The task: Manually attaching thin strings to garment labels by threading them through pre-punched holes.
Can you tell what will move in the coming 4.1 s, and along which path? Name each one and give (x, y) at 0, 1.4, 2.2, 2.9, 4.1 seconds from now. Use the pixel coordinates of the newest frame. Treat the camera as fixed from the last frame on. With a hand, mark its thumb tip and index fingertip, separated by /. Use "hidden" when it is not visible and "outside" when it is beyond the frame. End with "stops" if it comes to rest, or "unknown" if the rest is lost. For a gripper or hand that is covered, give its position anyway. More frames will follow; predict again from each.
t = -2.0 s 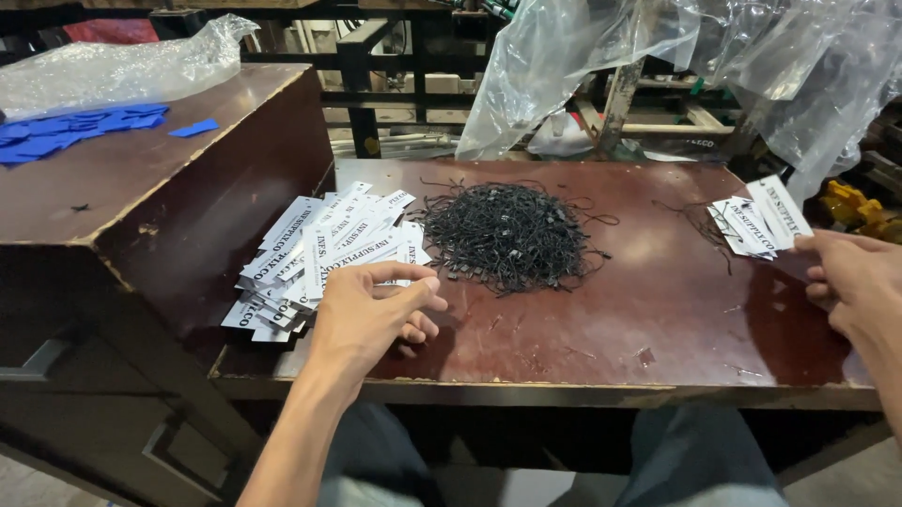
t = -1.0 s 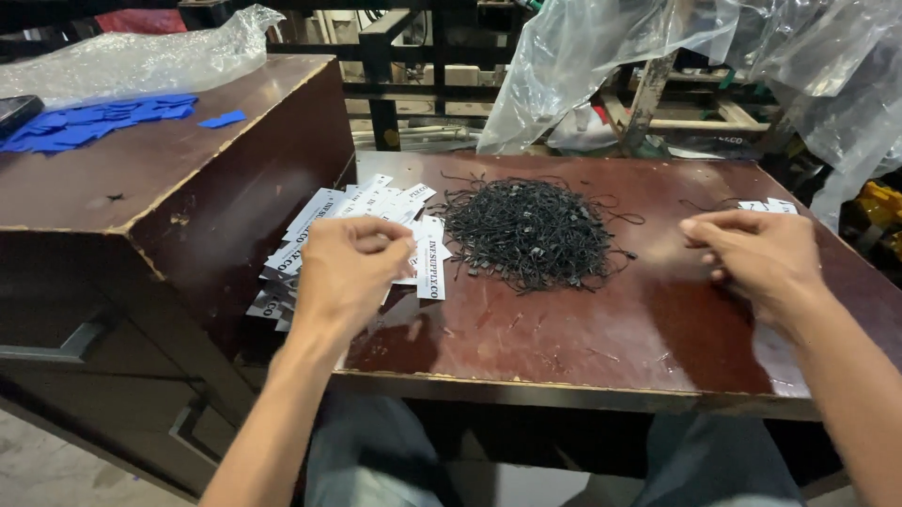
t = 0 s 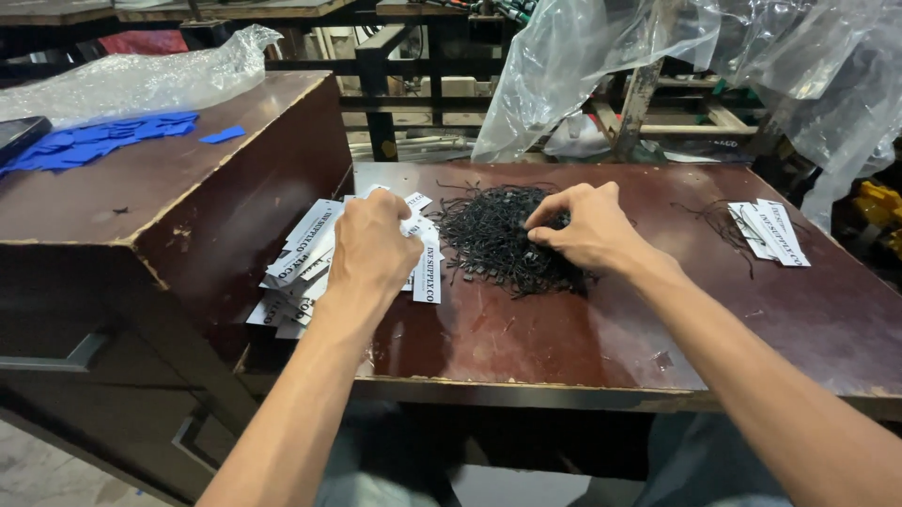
thin black string: hidden (510, 241) (550, 208) (551, 210) (516, 239)
left hand: (401, 240)/(400, 213) (514, 217)/(509, 229) (513, 319)/(531, 303) (423, 271)/(421, 250) (491, 230)/(499, 230)
right hand: (539, 239)/(533, 229) (514, 230)/(515, 215) (550, 184)/(557, 174) (546, 197)/(551, 183) (516, 235)/(515, 224)

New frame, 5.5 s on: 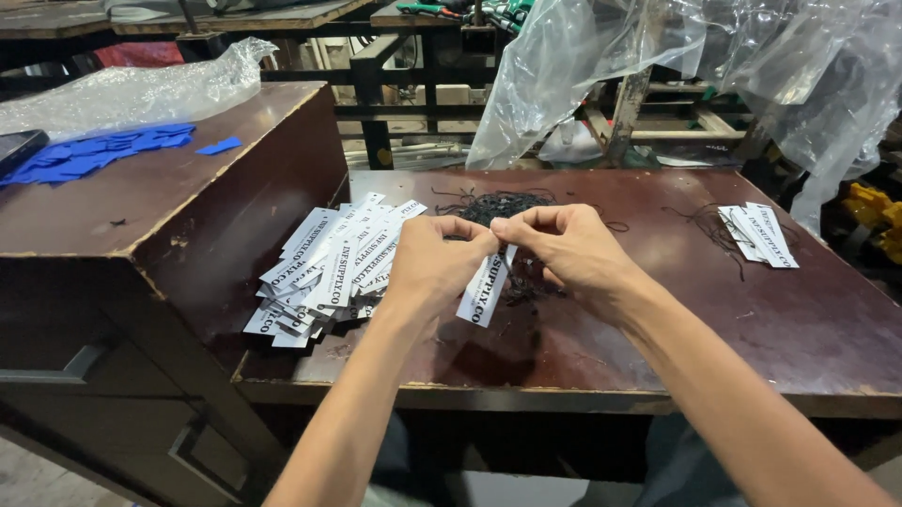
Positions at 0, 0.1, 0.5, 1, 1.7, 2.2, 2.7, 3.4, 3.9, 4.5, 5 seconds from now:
white printed garment label: (486, 284) (487, 284) (478, 284) (514, 287) (531, 257) (514, 247) (478, 239) (486, 224) (687, 195) (764, 235) (766, 235)
thin black string: (505, 245) (504, 245) (498, 247) (494, 238) (498, 217) (478, 217) (444, 215) (445, 208) hidden hidden hidden
left hand: (490, 243)/(491, 244) (496, 242)/(495, 247) (493, 246)/(488, 242) (496, 240)/(489, 241) (495, 231)/(494, 229) (477, 225)/(477, 227) (442, 222)/(444, 223) (449, 208)/(450, 213) (446, 242)/(453, 254) (430, 259)/(434, 265) (359, 266)/(349, 245)
right hand: (496, 230)/(500, 243) (497, 228)/(501, 242) (496, 235)/(494, 241) (489, 232)/(485, 225) (504, 206)/(503, 198) (542, 191)/(543, 192) (576, 198)/(578, 200) (528, 237)/(525, 240) (705, 228)/(703, 229) (754, 234)/(769, 255) (552, 269)/(557, 255)

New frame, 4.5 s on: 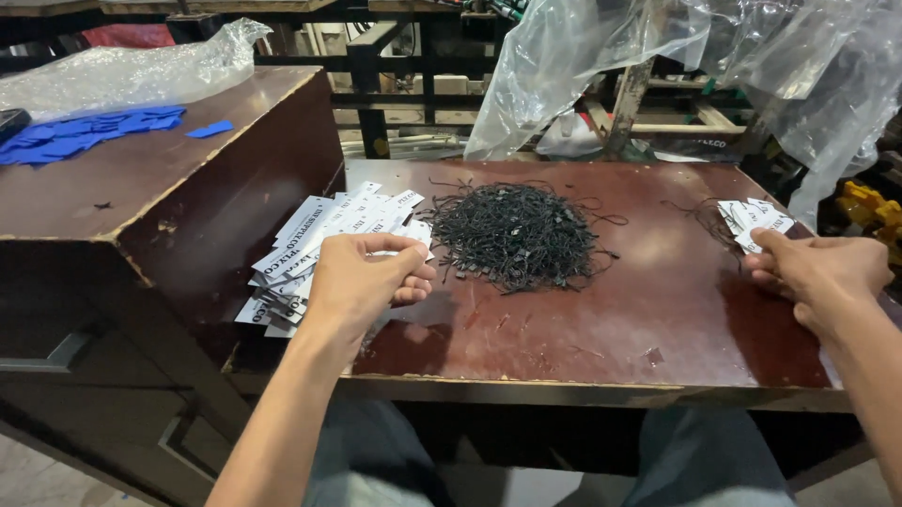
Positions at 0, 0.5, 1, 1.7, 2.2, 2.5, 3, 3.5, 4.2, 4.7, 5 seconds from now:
white printed garment label: hidden hidden hidden (418, 212) (492, 269) (480, 280) (483, 296) (490, 305) (500, 304) (494, 271) (477, 251)
thin black string: hidden hidden hidden (493, 260) (513, 261) (507, 256) (503, 256) (489, 257) (493, 259) (463, 241) (442, 227)
left hand: (427, 249)/(432, 256) (354, 256)/(344, 235) (343, 256)/(339, 233) (423, 227)/(419, 210) (499, 243)/(507, 231) (488, 246)/(501, 246) (489, 265)/(489, 243) (503, 265)/(494, 247) (488, 261)/(487, 250) (459, 249)/(455, 244) (439, 230)/(435, 227)
right hand: (753, 229)/(766, 249) (550, 261)/(555, 247) (451, 284)/(443, 272) (507, 233)/(500, 244) (503, 252)/(504, 234) (510, 248)/(518, 228) (496, 257)/(504, 232) (490, 260)/(495, 246) (499, 251)/(495, 240) (538, 241)/(533, 229) (539, 233)/(536, 221)

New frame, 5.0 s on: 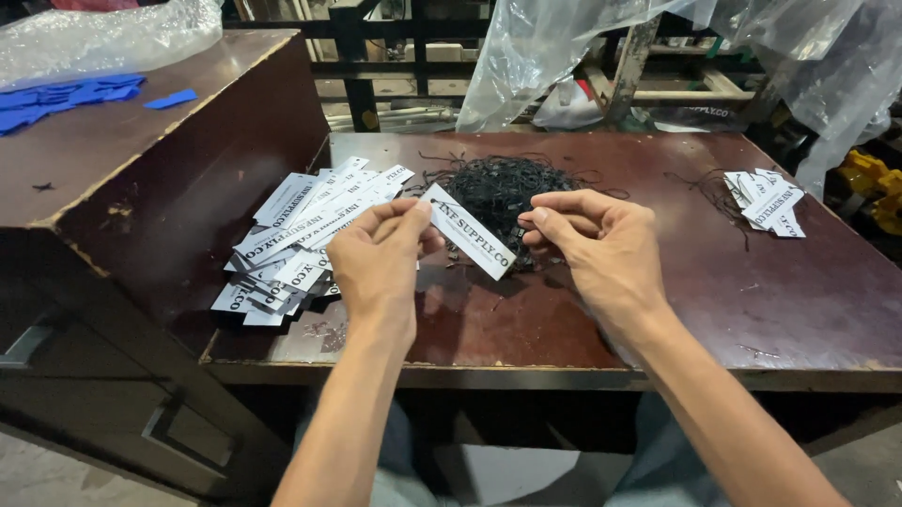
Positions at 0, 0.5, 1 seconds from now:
white printed garment label: (468, 231) (453, 233) (416, 235)
thin black string: (430, 206) (427, 203) (388, 201)
left hand: (427, 208)/(422, 205) (428, 190)/(413, 193) (398, 195)/(386, 186)
right hand: (535, 211)/(532, 197) (479, 248)/(474, 234) (499, 213)/(506, 196)

